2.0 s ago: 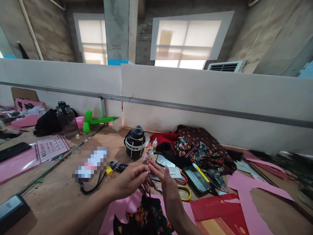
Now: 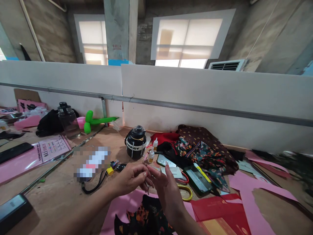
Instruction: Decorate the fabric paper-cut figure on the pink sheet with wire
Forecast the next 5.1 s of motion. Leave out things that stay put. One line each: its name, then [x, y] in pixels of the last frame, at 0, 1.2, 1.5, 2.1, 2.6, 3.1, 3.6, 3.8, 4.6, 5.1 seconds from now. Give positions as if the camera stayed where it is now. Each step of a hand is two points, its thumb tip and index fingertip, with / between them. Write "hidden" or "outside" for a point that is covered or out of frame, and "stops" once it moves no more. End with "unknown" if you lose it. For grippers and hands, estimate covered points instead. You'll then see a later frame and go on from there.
right hand: [165, 164]/[146, 165] [164, 169]/[148, 165] [162, 170]/[147, 166] [159, 172]/[146, 165] [160, 172]/[146, 166] [165, 168]/[148, 165] [164, 167]/[146, 165] [162, 165]/[145, 166] [161, 166]/[146, 167] [162, 168]/[147, 167]

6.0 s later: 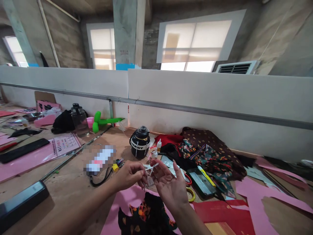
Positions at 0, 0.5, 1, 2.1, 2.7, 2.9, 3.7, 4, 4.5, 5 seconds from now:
thin white wire strip: [151, 168] [138, 171] [160, 166] hidden [128, 163] [126, 164] [127, 155] [126, 156] [127, 156] [130, 146]
left hand: [147, 172]/[145, 177] [117, 183]/[113, 187] [84, 203]/[77, 215] [120, 166]/[123, 164] [126, 172]/[128, 173] [127, 164]/[128, 165] [126, 161]/[127, 158] [125, 161]/[126, 157] [126, 159]/[128, 157] [127, 149]/[129, 149]
right hand: [171, 161]/[160, 160] [175, 161]/[162, 156] [170, 158]/[154, 157] [129, 168]/[124, 162] [130, 160]/[128, 157] [134, 154]/[129, 156] [128, 150]/[130, 155] [127, 151]/[129, 155] [128, 152]/[130, 155] [133, 138]/[135, 141]

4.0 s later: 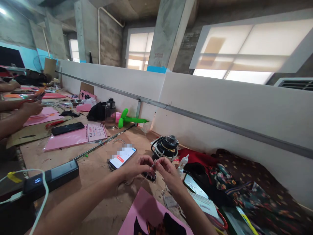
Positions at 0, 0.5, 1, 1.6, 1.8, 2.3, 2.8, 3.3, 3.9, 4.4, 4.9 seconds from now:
thin white wire strip: [154, 166] [154, 166] [156, 155] hidden hidden hidden hidden hidden hidden hidden hidden
small white box: [205, 205] [205, 205] [205, 205] [205, 205] [205, 205] [205, 205] [205, 205] [205, 205] [203, 206] [200, 204] [218, 174]
left hand: [153, 171]/[153, 167] [153, 169]/[155, 168] [153, 157]/[154, 157] [158, 155]/[158, 156] [158, 154]/[159, 156] [156, 158]/[157, 161] [154, 158]/[153, 160] [156, 154]/[157, 156] [154, 158]/[155, 158] [142, 212]/[143, 209] [117, 232]/[125, 226]
right hand: [156, 162]/[156, 165] [156, 161]/[157, 166] [161, 147]/[162, 150] [160, 144]/[160, 144] [160, 143]/[162, 136] [160, 144]/[165, 133] [160, 142]/[163, 134] [177, 147]/[178, 139] [209, 207]/[203, 200] [218, 222]/[207, 208] [234, 188]/[228, 178]

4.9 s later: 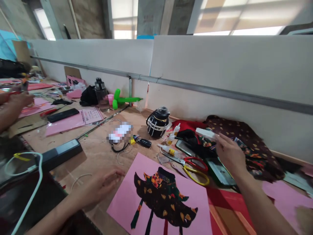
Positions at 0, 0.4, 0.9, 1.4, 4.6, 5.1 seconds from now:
small white box: [205, 134] [198, 140] stops
left hand: [119, 179]/[126, 176] outside/[141, 187] [128, 208]/[140, 197] [140, 204]/[152, 181] unknown
right hand: [217, 142]/[214, 136] [193, 167]/[189, 165] [201, 207]/[194, 208] [202, 172]/[198, 173] [232, 165]/[228, 167] [256, 178]/[259, 194]

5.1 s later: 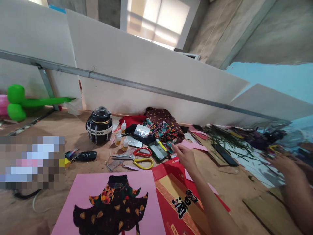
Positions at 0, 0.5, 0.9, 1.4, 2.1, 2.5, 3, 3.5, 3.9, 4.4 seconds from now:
right hand: [173, 145]/[176, 154] [166, 148]/[165, 147] [129, 167]/[132, 166] [130, 149]/[130, 153] [128, 155]/[127, 152] [101, 123]/[96, 122] [99, 124]/[94, 123] [97, 126]/[93, 126] [98, 125]/[94, 124] [98, 124]/[94, 122]

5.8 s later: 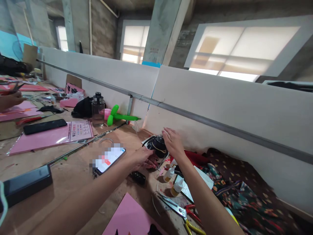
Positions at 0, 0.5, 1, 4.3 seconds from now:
right hand: [163, 132]/[161, 130] [160, 133]/[157, 135] [156, 138]/[158, 135] unknown

